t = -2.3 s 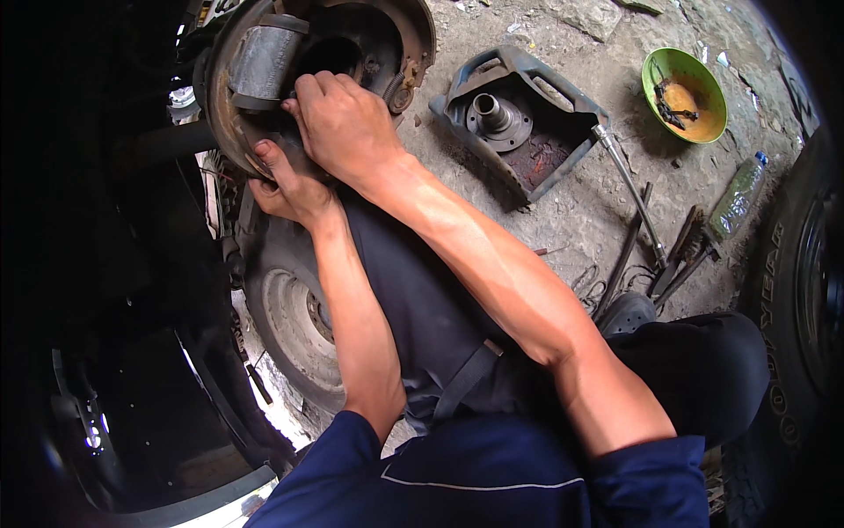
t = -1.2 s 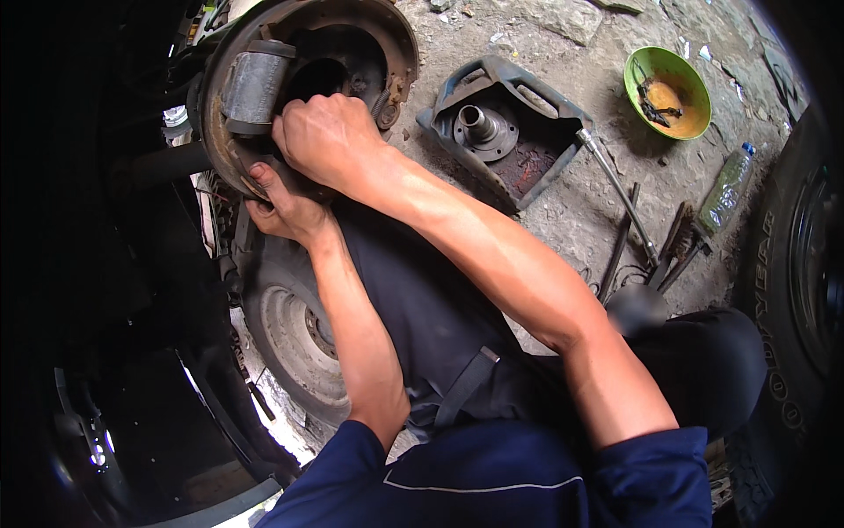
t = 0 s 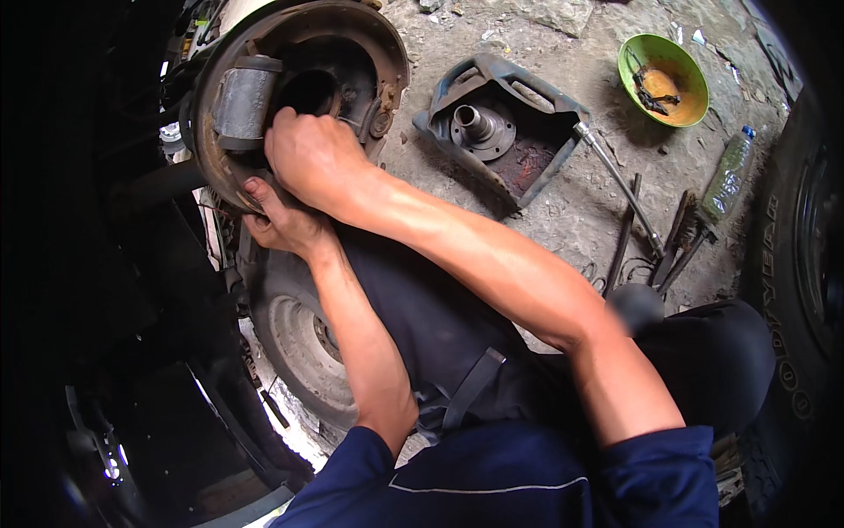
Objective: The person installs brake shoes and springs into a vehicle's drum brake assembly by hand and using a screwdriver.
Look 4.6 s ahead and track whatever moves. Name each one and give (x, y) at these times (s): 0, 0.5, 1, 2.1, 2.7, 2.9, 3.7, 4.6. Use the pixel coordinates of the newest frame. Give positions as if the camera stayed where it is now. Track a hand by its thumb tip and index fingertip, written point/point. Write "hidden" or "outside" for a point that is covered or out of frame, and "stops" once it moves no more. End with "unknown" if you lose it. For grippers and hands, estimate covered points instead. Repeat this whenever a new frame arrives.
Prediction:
rusty brake shoe with lining remnant: (252, 193) (252, 197) (253, 197) (258, 197) (271, 186) (272, 186) (278, 173) (293, 174)
rusty curved brake shoe: (393, 73) (393, 73) (382, 78) (381, 73) (380, 53) (380, 53) (367, 51) (367, 48)
left hand: (248, 180)/(252, 166) (249, 184)/(249, 171) (250, 184)/(253, 176) (255, 185)/(264, 177) (267, 179)/(274, 176) (269, 175)/(271, 175) (272, 168)/(271, 176) (313, 171)/(266, 191)
right hand: (272, 142)/(291, 141) (277, 123)/(299, 125) (345, 43)/(373, 27) (349, 34)/(406, 10) (289, 138)/(301, 129) (285, 139)/(303, 129) (334, 56)/(350, 70) (369, 26)/(384, 22)

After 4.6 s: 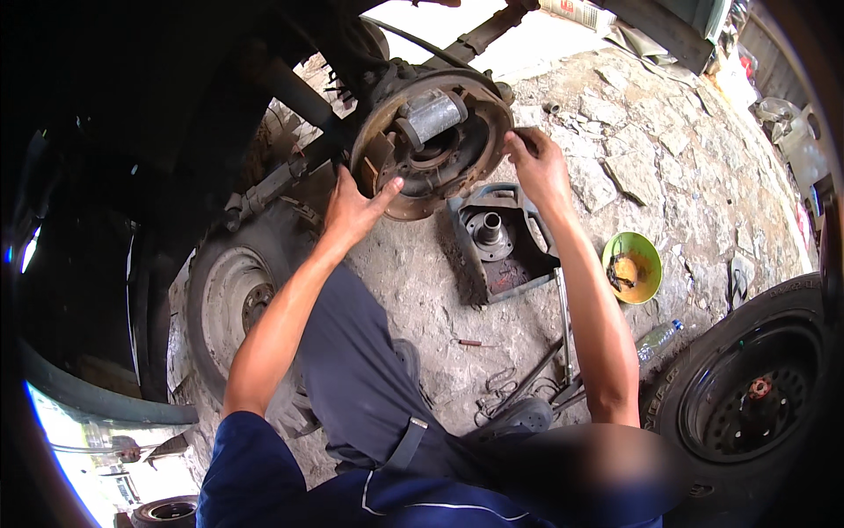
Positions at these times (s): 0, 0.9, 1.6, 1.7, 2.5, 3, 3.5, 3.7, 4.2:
rusty brake shoe with lining remnant: (380, 172) (382, 163) (381, 174) (381, 173) (375, 172) (371, 181) stops
rusty curved brake shoe: (496, 143) (488, 137) (494, 154) (494, 154) (486, 156) (492, 151) (491, 156) stops
left hand: (403, 183)/(342, 163) (403, 162)/(372, 137) (390, 166)/(371, 152) (390, 166)/(371, 153) (391, 164)/(374, 143) (386, 174)/(362, 155) (385, 177)/(364, 160) (385, 174)/(367, 156) (386, 174)/(368, 153)
right hand: (509, 133)/(513, 134) (483, 119)/(486, 82) (487, 122)/(493, 84) (487, 122)/(493, 85) (479, 125)/(494, 74) (490, 98)/(508, 75) (502, 104)/(511, 95) (507, 106)/(513, 97) (513, 112)/(522, 97)

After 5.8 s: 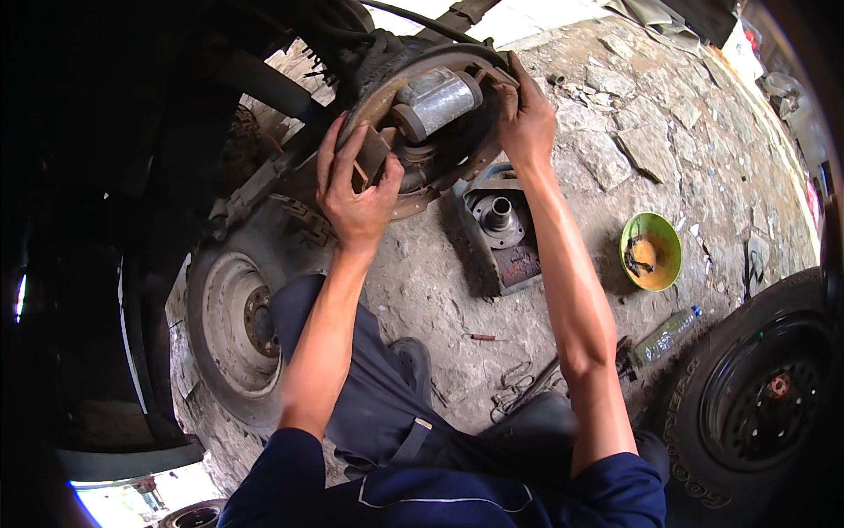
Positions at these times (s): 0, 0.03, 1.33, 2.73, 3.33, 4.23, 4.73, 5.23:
rusty curved brake shoe: (493, 136) (494, 135) (496, 134) (490, 173) stops
left hand: (388, 156)/(365, 123) (390, 155)/(365, 122) (384, 149)/(355, 113) (380, 189)/(329, 182) (372, 190)/(324, 186) (371, 178)/(326, 165) (404, 218)/(376, 194) (547, 310)/(535, 310)
right hand: (500, 83)/(513, 56) (500, 83)/(513, 56) (502, 98)/(527, 85) (439, 178)/(445, 203) (436, 179)/(440, 206) (623, 334)/(622, 332) (624, 342)/(628, 341) (602, 378)/(601, 381)

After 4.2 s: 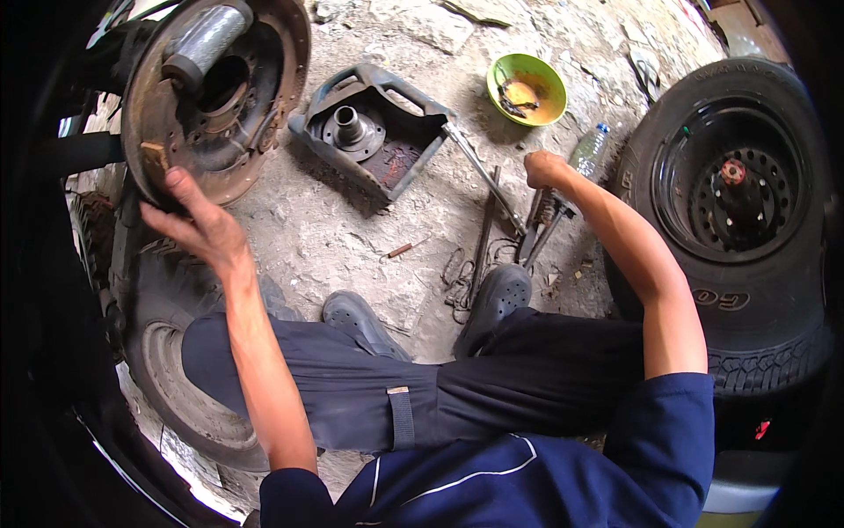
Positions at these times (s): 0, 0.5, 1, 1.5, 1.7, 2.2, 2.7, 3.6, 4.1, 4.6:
long chrome socket wrench: (485, 178) (485, 178) (485, 178) (485, 178) (485, 178) (481, 172) (471, 205) (451, 236) (451, 237) (447, 225)
claw hammer: (545, 235) (545, 235) (545, 235) (545, 235) (545, 235) (545, 235) (545, 235) (556, 225) (551, 226) (520, 222)
wire brush: (535, 222) (535, 222) (535, 222) (535, 222) (535, 222) (535, 222) (535, 222) (535, 222) (536, 218) (516, 217)
left hand: (176, 166)/(147, 186) (223, 182)/(185, 178) (438, 188)/(426, 195) (471, 228)/(461, 226) (453, 205)/(449, 208) (417, 203)/(411, 219) (457, 225)/(453, 226) (459, 229)/(450, 216) (457, 233)/(446, 210) (455, 216)/(443, 200)
right hand: (538, 179)/(537, 178) (544, 186)/(547, 184) (541, 230)/(541, 233) (553, 227)/(560, 230) (572, 225)/(570, 229) (498, 210)/(512, 196) (471, 233)/(474, 229) (545, 221)/(572, 218) (523, 234)/(571, 223) (502, 233)/(529, 217)

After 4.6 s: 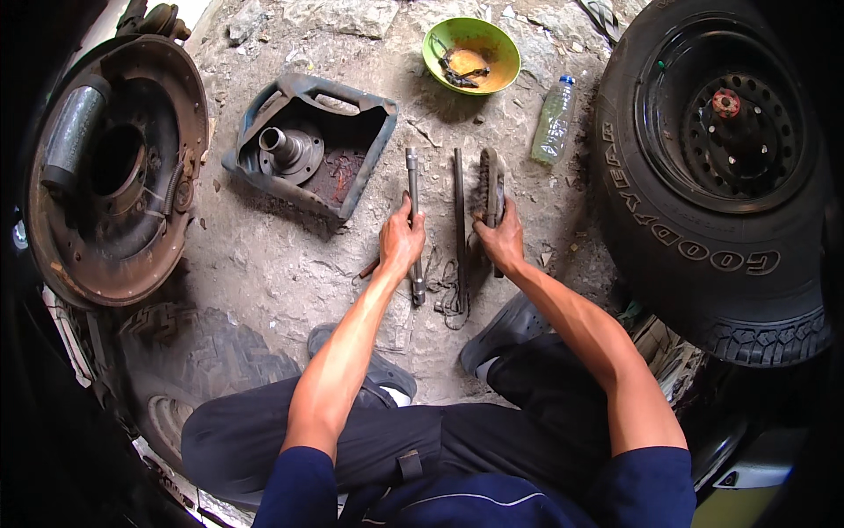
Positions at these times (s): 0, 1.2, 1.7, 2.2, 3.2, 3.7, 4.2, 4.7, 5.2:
claw hammer: (496, 205) (535, 150) (455, 174) (458, 189) stops
green bowl with bolts: (471, 55) (471, 55) (471, 55) (469, 59) (474, 75) (487, 64) (556, 25) (506, 126) (520, 108)
black-handled screwdriver: hidden hidden hidden hidden (485, 19) (485, 19) (485, 19) (478, 39) (483, 24)
left hand: (422, 214)/(405, 200) (363, 168)/(368, 188) (417, 129)/(411, 122) (434, 38)/(399, 31) (435, 34)/(399, 39) (422, 53)/(397, 42) (412, 54)/(396, 46) (496, 48)/(469, 51) (498, 50)/(479, 55)
right hand: (479, 221)/(505, 195) (522, 158)/(539, 146) (454, 186)/(465, 179) (514, 66)/(530, 72) (507, 43)/(525, 57) (528, 59)/(533, 71) (573, 51)/(566, 52) (541, 108)/(543, 108) (506, 43)/(508, 47)

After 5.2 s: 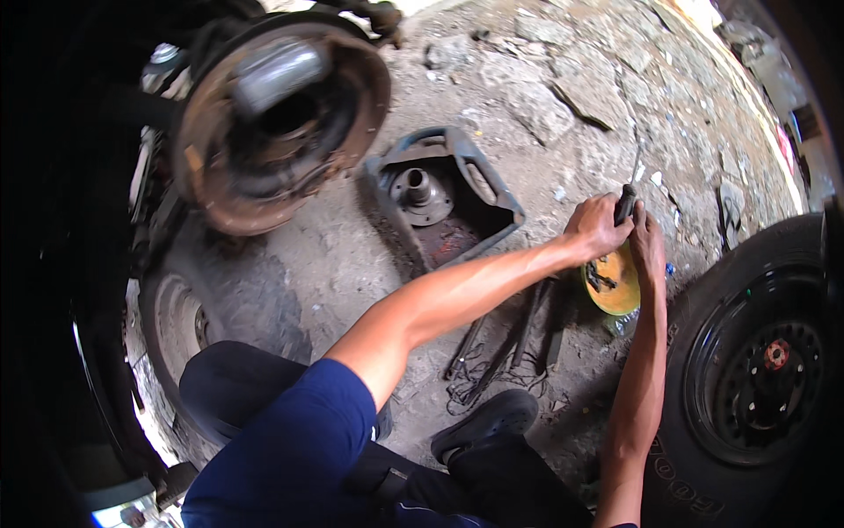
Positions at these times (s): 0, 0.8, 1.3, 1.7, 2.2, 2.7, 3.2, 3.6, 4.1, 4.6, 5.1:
rusty brake shoe with lining remnant: (200, 165) (200, 165) (213, 160) (223, 158) (228, 156) (226, 157) (210, 158) (210, 158) (228, 161) stops
black-handled screwdriver: (629, 193) (336, 234) (324, 219) (295, 219) (333, 224) (346, 225) (321, 212) (310, 210) (313, 207) (326, 213) (338, 196)
left hand: (628, 220)/(611, 215) (154, 181)/(158, 175) (223, 188)/(189, 150) (237, 183)/(194, 159) (248, 185)/(201, 155) (246, 183)/(198, 148) (220, 188)/(183, 146) (211, 192)/(193, 150) (248, 189)/(205, 165) (231, 196)/(208, 161) (241, 190)/(205, 165)
right hand: (638, 214)/(638, 216) (339, 236)/(359, 239) (327, 218)/(348, 226) (310, 211)/(313, 248) (342, 229)/(379, 223) (353, 228)/(372, 227) (325, 211)/(342, 219) (314, 203)/(330, 216) (319, 201)/(327, 231) (321, 209)/(343, 217) (325, 199)/(352, 193)

